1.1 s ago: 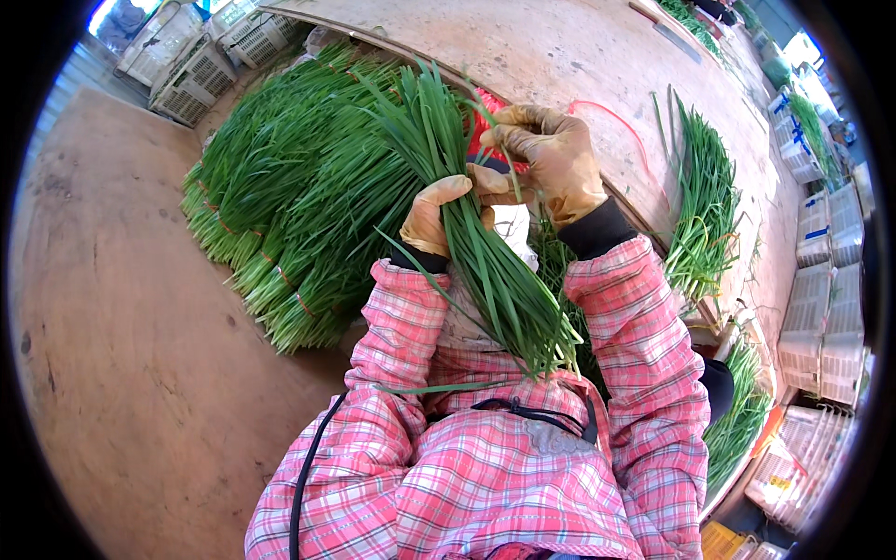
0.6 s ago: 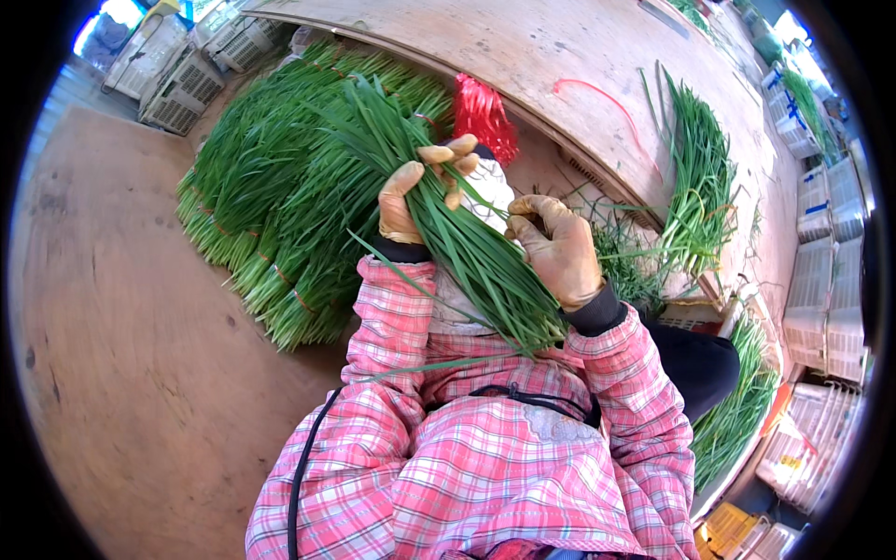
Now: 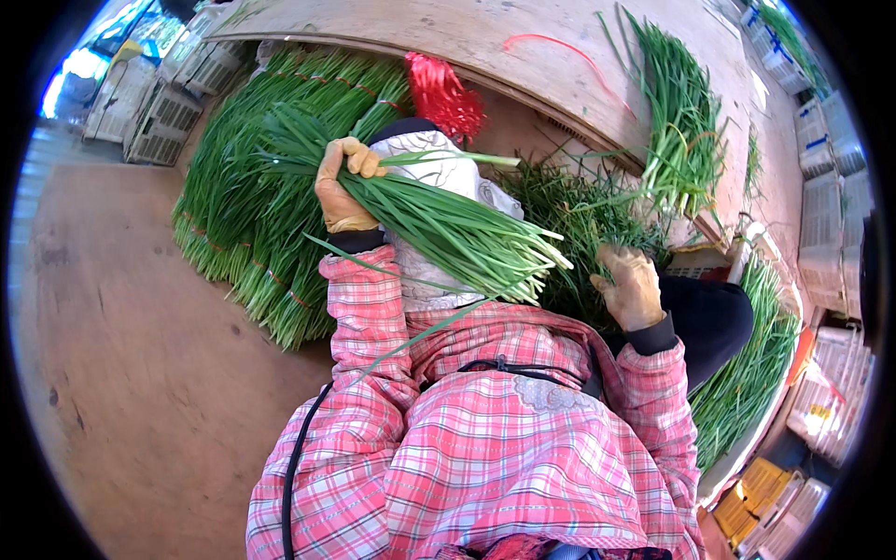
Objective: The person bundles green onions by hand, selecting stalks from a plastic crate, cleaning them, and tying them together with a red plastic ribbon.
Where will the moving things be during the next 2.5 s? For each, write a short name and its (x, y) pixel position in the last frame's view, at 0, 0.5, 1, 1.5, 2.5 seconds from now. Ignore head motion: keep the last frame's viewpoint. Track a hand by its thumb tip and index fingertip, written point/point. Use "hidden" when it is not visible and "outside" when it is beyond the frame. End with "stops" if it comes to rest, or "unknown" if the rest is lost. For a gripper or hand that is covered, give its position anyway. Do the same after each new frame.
bunch of green onions: (420, 210) (421, 205) (425, 211) (417, 202) (423, 154)
left hand: (334, 143)/(347, 152) (321, 148)/(332, 149) (318, 149)/(331, 150) (315, 156)/(326, 154) (317, 173)/(338, 156)
right hand: (590, 275)/(597, 253) (583, 240)/(587, 233) (544, 230)/(547, 211) (555, 254)/(571, 222) (500, 245)/(504, 238)

